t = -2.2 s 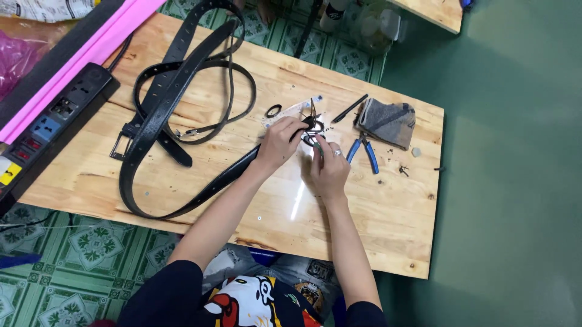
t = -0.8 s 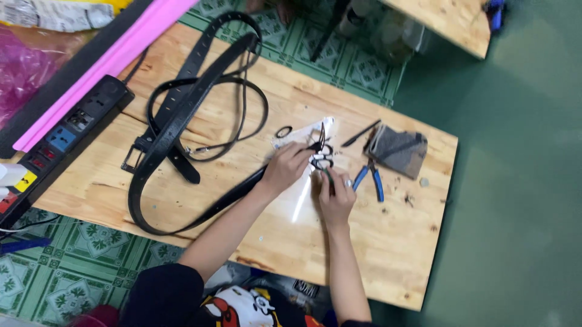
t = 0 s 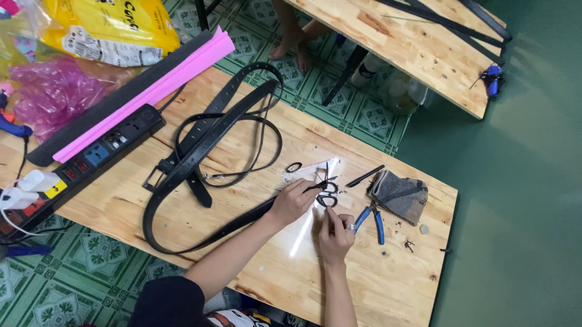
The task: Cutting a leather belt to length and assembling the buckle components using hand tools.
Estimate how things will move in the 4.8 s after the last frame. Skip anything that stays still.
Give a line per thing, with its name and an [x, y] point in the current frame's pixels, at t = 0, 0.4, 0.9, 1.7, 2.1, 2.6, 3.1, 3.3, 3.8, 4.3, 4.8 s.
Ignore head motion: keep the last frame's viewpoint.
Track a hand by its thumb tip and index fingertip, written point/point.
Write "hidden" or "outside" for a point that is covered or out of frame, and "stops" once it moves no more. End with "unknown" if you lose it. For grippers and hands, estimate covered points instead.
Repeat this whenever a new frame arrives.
left hand: [315, 190]/[319, 191] [315, 192]/[318, 192] [314, 195]/[320, 193] stops

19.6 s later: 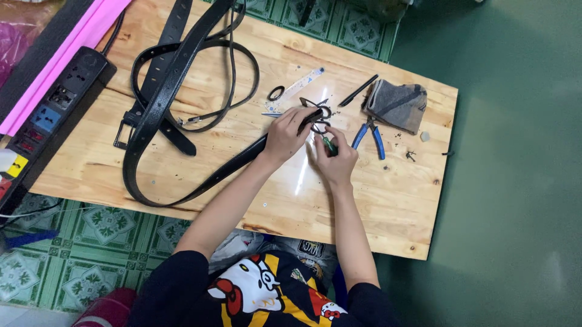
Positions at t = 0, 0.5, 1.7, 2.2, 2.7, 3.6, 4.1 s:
wide black leather belt with buckle: [129, 174] [128, 174] [126, 179] [127, 177] [126, 180] [129, 190] [127, 192]
left hand: [311, 119]/[319, 108] [312, 120]/[318, 110] [308, 122]/[314, 114] [309, 121]/[316, 113] [309, 124]/[316, 115] [312, 136]/[321, 127] [308, 137]/[319, 129]
right hand: [320, 135]/[322, 133] [321, 136]/[322, 134] [319, 134]/[320, 133] [321, 135]/[320, 133] [319, 137]/[319, 135] [324, 146]/[324, 146] [322, 149]/[321, 145]

